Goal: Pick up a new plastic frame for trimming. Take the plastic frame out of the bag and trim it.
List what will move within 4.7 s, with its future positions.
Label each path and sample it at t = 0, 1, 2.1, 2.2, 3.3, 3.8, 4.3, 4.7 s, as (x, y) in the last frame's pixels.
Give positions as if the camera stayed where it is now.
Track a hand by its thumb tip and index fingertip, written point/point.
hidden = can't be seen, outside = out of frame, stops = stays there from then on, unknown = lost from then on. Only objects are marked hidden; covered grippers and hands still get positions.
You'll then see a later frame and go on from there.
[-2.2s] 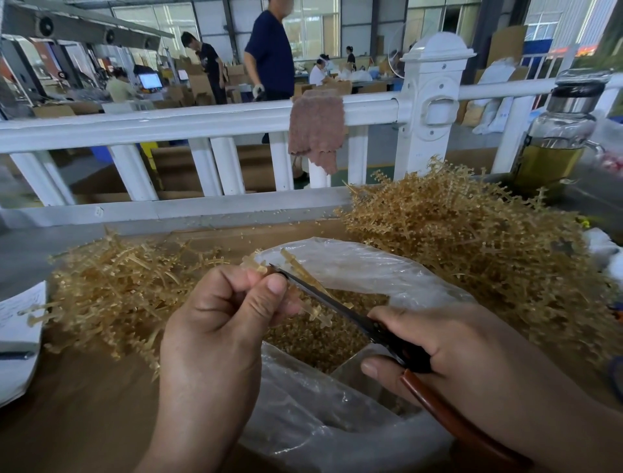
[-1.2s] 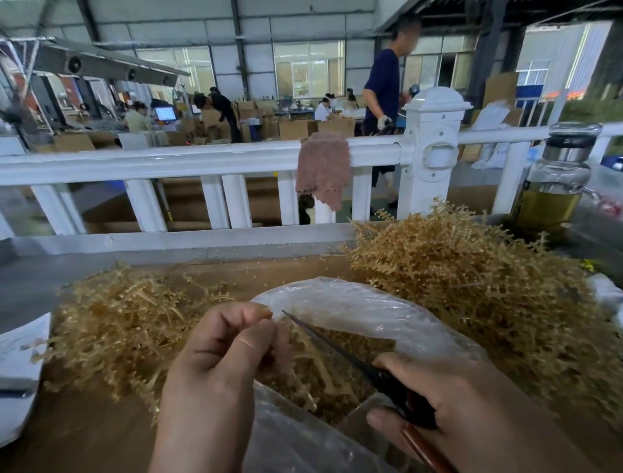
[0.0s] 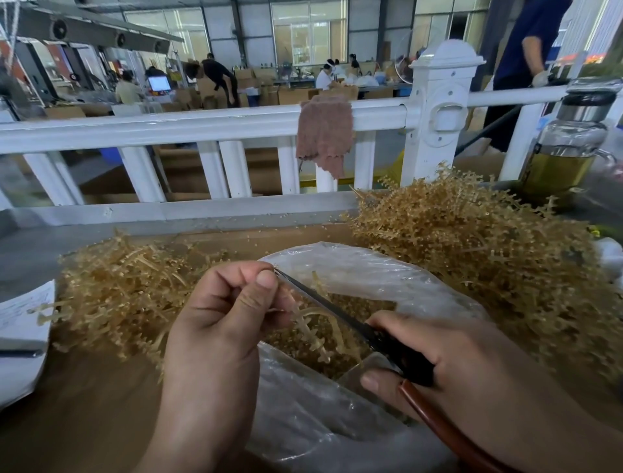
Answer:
red-handled scissors: (399, 356) (400, 356) (407, 351) (421, 323) (447, 297) (436, 306) (435, 303) (429, 319)
amber plastic sprue frame: (310, 317) (320, 317) (312, 322) (309, 320) (282, 288) hidden hidden hidden
left hand: (265, 281)/(274, 286) (281, 288)/(288, 292) (264, 277)/(272, 291) (255, 273)/(261, 280) (256, 278)/(272, 269) (152, 247)/(98, 245) (314, 313)/(313, 299) (353, 354)/(338, 365)
right hand: (366, 393)/(362, 308) (368, 380)/(369, 304) (364, 371)/(357, 319) (374, 342)/(370, 300) (410, 304)/(400, 258) (393, 313)/(391, 265) (391, 322)/(408, 256) (400, 331)/(413, 283)

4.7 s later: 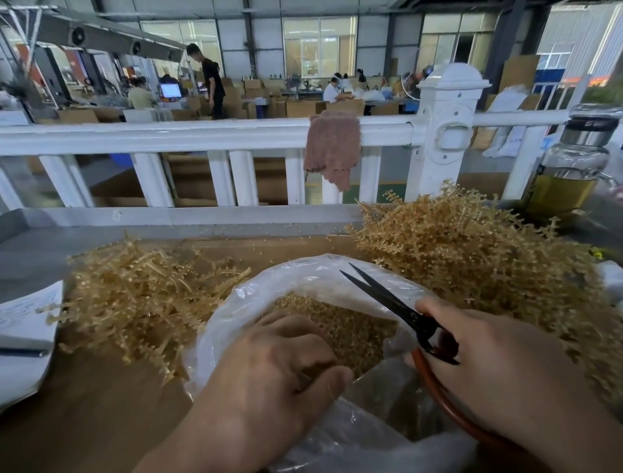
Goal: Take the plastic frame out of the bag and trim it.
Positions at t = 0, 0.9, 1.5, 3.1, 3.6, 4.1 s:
red-handled scissors: (430, 336) (429, 371) stops
left hand: (355, 368)/(339, 379) (355, 356)/(344, 368) (358, 354)/(345, 371) unknown
right hand: (402, 347)/(416, 300) (443, 268)/(462, 226) (502, 161)/(495, 179) unknown

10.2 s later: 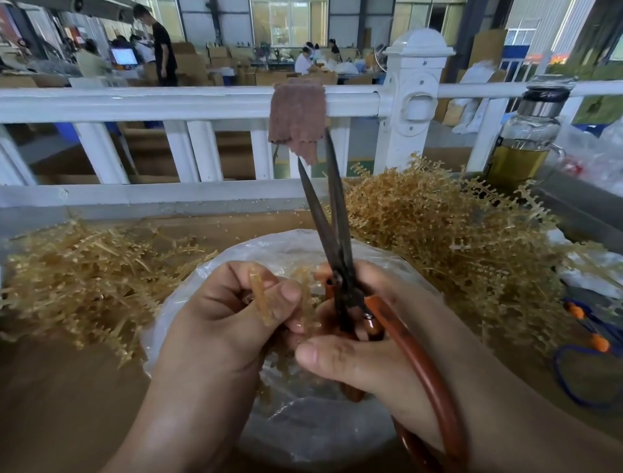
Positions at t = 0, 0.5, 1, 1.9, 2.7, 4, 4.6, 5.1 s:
red-handled scissors: (360, 307) (372, 293) (382, 282) (390, 294) (373, 341) (385, 345) stops
amber plastic sprue frame with small parts: (295, 302) (295, 320) (299, 314) (248, 284) (257, 288) (265, 284) stops
left hand: (304, 297)/(278, 301) (305, 314)/(323, 298) (342, 331)/(325, 320) (256, 269)/(245, 267) (284, 282)/(267, 272) (277, 284)/(278, 275) (278, 286)/(271, 276) (278, 285)/(272, 279)

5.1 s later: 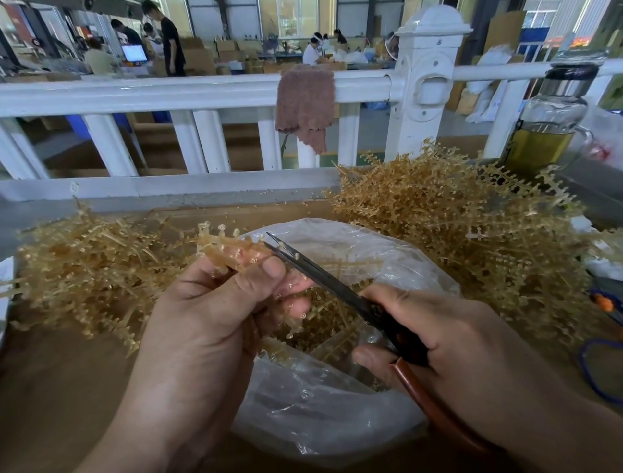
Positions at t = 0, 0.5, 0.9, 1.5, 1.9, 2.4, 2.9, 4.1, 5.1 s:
left hand: (284, 269)/(278, 264) (295, 277)/(279, 265) (299, 273)/(277, 263) (276, 269)/(279, 266) (294, 273)/(277, 268) (279, 266)/(277, 263) (279, 260)/(274, 265) (285, 265)/(271, 271) (271, 270)/(272, 274)
right hand: (358, 358)/(350, 294) (359, 353)/(355, 295) (362, 354)/(352, 287) (360, 356)/(349, 289) (363, 354)/(351, 289) (361, 349)/(358, 285) (360, 352)/(355, 308) (364, 348)/(356, 310) (360, 348)/(350, 307)

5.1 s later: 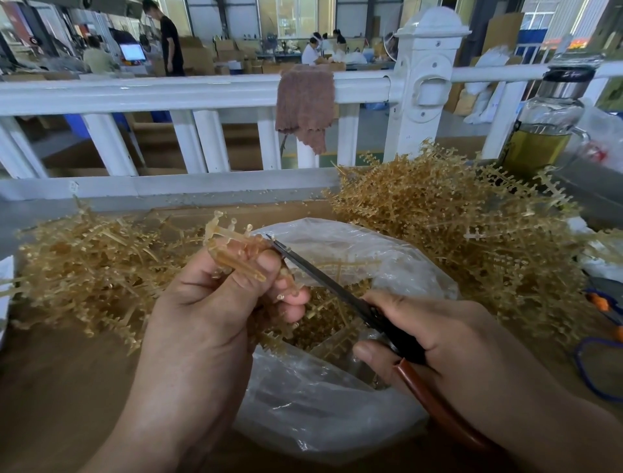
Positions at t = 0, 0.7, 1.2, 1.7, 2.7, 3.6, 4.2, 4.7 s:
amber plastic sprue frame with small parts: (265, 268) (258, 263) (265, 267) (264, 266) (274, 273) (273, 276) (274, 276) (272, 270)
left hand: (273, 268)/(274, 273) (263, 254)/(264, 270) (293, 269)/(275, 278) (281, 273)/(274, 277) (280, 263)/(270, 262) (282, 274)/(276, 267) (285, 271)/(275, 272) (265, 250)/(271, 258)
right hand: (361, 346)/(351, 305) (356, 357)/(351, 307) (358, 348)/(355, 297) (360, 342)/(362, 304) (360, 358)/(352, 305) (364, 353)/(360, 296) (371, 349)/(362, 290) (365, 356)/(358, 296)

